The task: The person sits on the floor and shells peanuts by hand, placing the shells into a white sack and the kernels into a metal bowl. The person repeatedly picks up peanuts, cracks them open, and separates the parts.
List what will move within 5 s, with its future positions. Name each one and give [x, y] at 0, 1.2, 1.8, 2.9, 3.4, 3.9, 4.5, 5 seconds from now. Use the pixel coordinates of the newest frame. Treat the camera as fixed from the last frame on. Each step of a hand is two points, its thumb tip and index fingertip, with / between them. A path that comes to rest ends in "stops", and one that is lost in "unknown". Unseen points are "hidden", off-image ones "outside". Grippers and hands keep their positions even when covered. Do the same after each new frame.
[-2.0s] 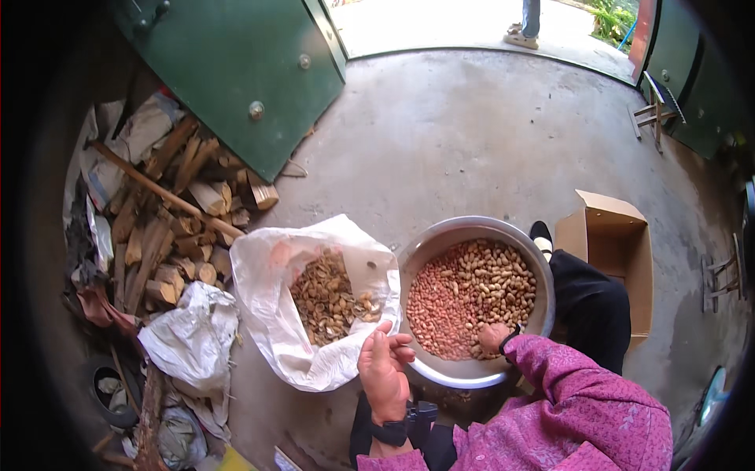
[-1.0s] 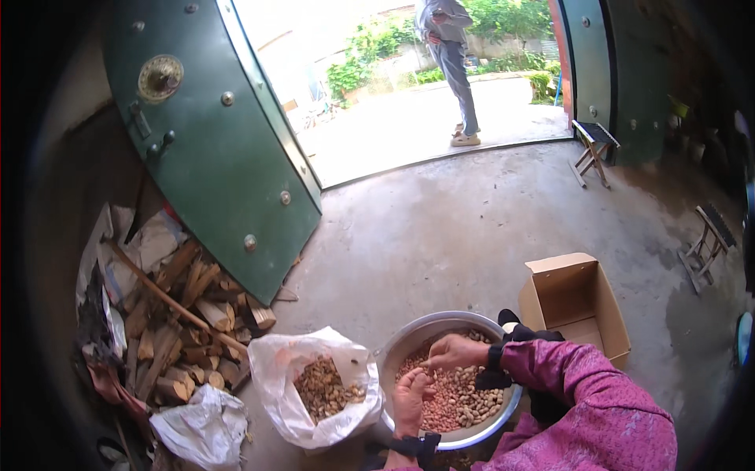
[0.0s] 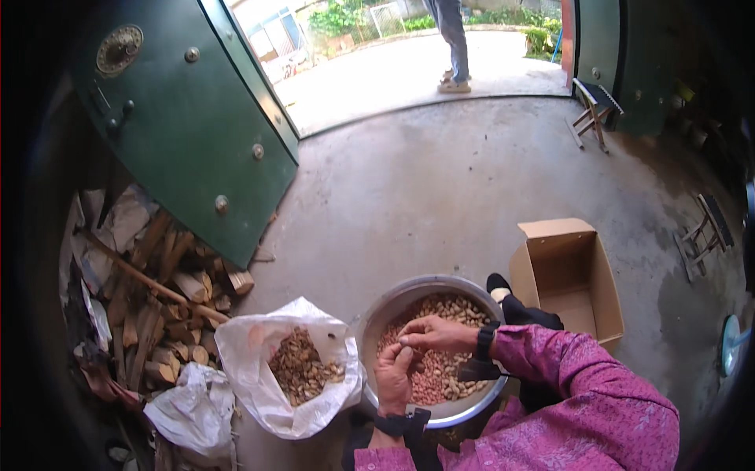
peanut pod: [402, 343] hidden [389, 351] [392, 364] [394, 367] [394, 366] [394, 368] hidden
left hand: [406, 348]/[410, 345] [400, 361]/[405, 360] [383, 359]/[383, 359] [395, 369]/[398, 364] [399, 374]/[405, 370] [400, 373]/[404, 368] [396, 373]/[401, 372] [401, 366]/[407, 363]
right hand: [404, 340]/[401, 345] [392, 372]/[385, 374] [391, 345]/[393, 358] [394, 359]/[396, 355] [396, 364]/[391, 363] [395, 363]/[393, 365] [396, 365]/[394, 364] [398, 378]/[380, 372]

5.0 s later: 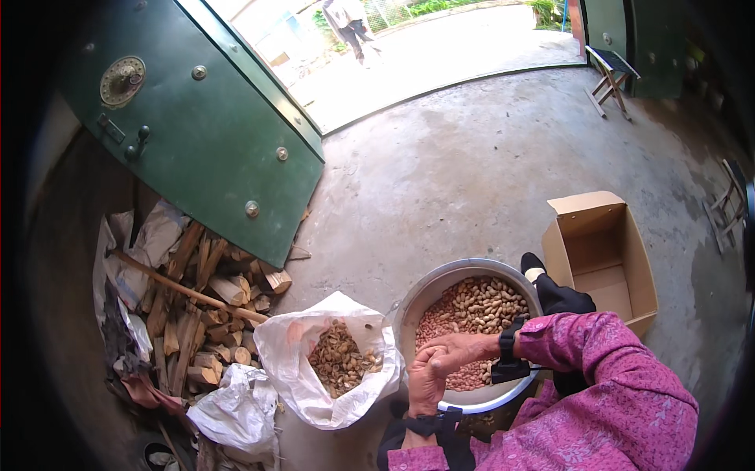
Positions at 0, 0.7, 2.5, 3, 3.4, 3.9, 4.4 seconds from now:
left hand: [437, 352]/[443, 349] [441, 352]/[445, 349] [444, 351]/[451, 350] [454, 352]/[456, 349] [441, 352]/[448, 354] [443, 343]/[450, 346] [443, 339]/[445, 341]
right hand: [434, 364]/[417, 358] [437, 364]/[421, 364] [444, 368]/[419, 358] [449, 376]/[420, 351] [439, 371]/[414, 357] [433, 363]/[423, 361] [430, 353]/[424, 357]

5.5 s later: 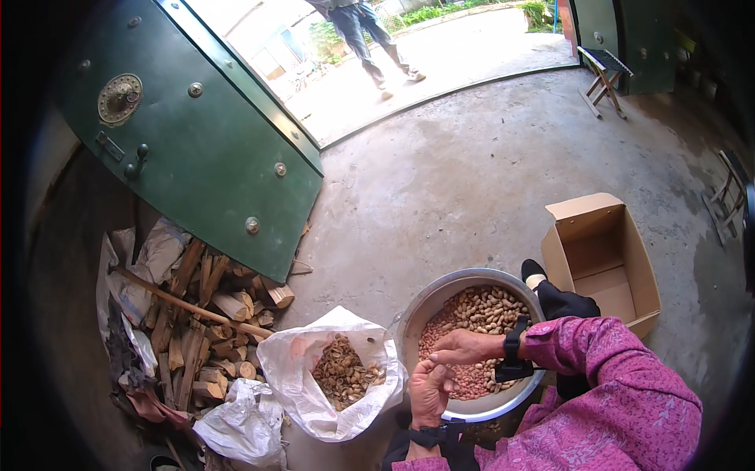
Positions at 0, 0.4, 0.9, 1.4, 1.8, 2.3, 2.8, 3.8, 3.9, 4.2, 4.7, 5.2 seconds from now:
right hand: [435, 357]/[440, 360] [434, 357]/[439, 362] [434, 355]/[444, 359] [438, 347]/[446, 355] [439, 338]/[443, 350] [436, 356]/[445, 371] [439, 353]/[456, 369] [439, 356]/[448, 367] stops

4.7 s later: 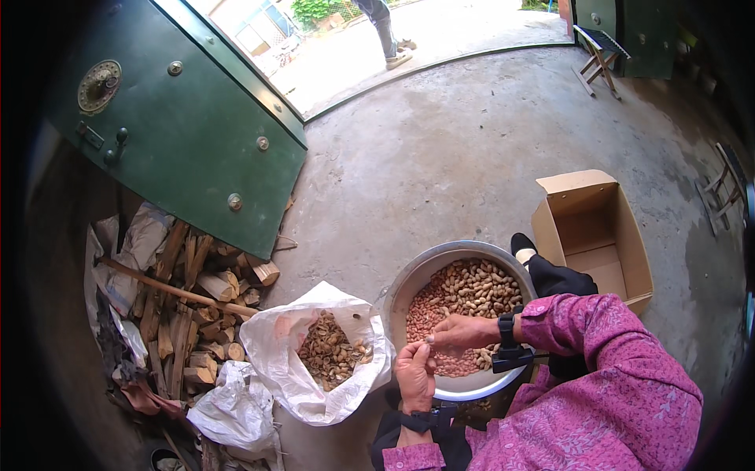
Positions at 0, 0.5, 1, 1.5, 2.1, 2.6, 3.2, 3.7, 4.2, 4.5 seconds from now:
left hand: [425, 346]/[423, 344] [421, 345]/[427, 348] [421, 345]/[427, 348] [424, 339]/[428, 340] [422, 340]/[428, 341] [414, 343]/[418, 342] [430, 346]/[434, 342] [444, 352]/[447, 347] [452, 358]/[456, 353] [455, 360]/[459, 356]
right hand: [428, 337]/[438, 350] [429, 337]/[438, 349] [429, 333]/[434, 350] [432, 331]/[445, 344] [434, 331]/[440, 346] [439, 344]/[451, 343] [439, 340]/[445, 340] [444, 347]/[454, 342] [447, 352]/[459, 347] [447, 354]/[458, 350]

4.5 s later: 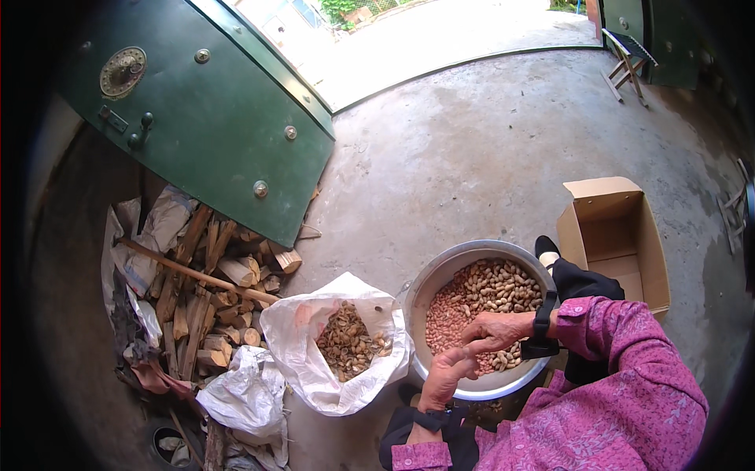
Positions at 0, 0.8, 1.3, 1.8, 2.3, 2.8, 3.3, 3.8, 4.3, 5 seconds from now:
peanut pod: hidden hidden hidden hidden [466, 326] [468, 315] [468, 322] [471, 348] hidden hidden
left hand: [473, 359]/[477, 355] [476, 361]/[479, 362] [471, 359]/[478, 355] [462, 343]/[470, 345] [447, 341]/[461, 333] [453, 346]/[457, 346] [457, 347]/[454, 341] [475, 349]/[474, 340] [432, 362]/[433, 352] [378, 398]/[385, 389]
right hand: [467, 352]/[478, 349] [466, 354]/[475, 354] [464, 350]/[475, 354] [461, 336]/[469, 340] [465, 312]/[478, 328] [467, 302]/[476, 322] [466, 308]/[464, 322] [467, 354]/[463, 345] [456, 341]/[457, 346] [489, 338]/[483, 333]

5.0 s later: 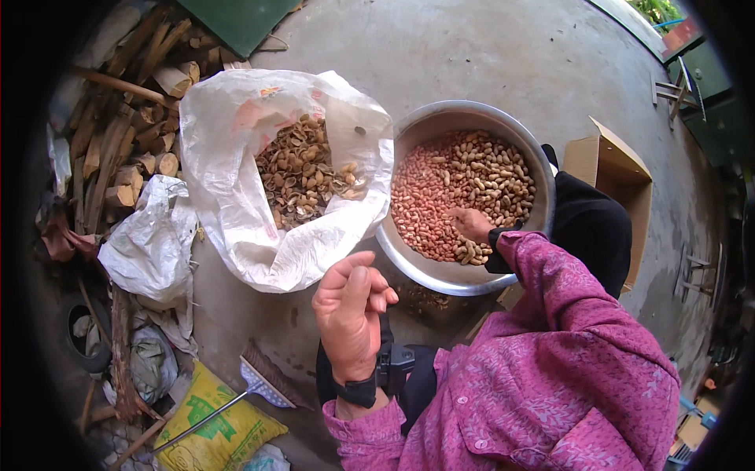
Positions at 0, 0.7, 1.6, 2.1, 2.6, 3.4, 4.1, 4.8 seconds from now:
left hand: [358, 270]/[368, 254] [356, 273]/[368, 258] [356, 272]/[367, 258] [349, 274]/[361, 260] [320, 278]/[333, 263] [296, 315]/[308, 299] [290, 339]/[304, 317] [299, 354]/[311, 331]
right hand: [456, 221]/[449, 212] [453, 232]/[452, 230] [465, 218]/[464, 217] [468, 224]/[471, 224] [479, 152]/[478, 154] [446, 327]/[448, 313] [447, 320]/[447, 307] [416, 316]/[396, 302]

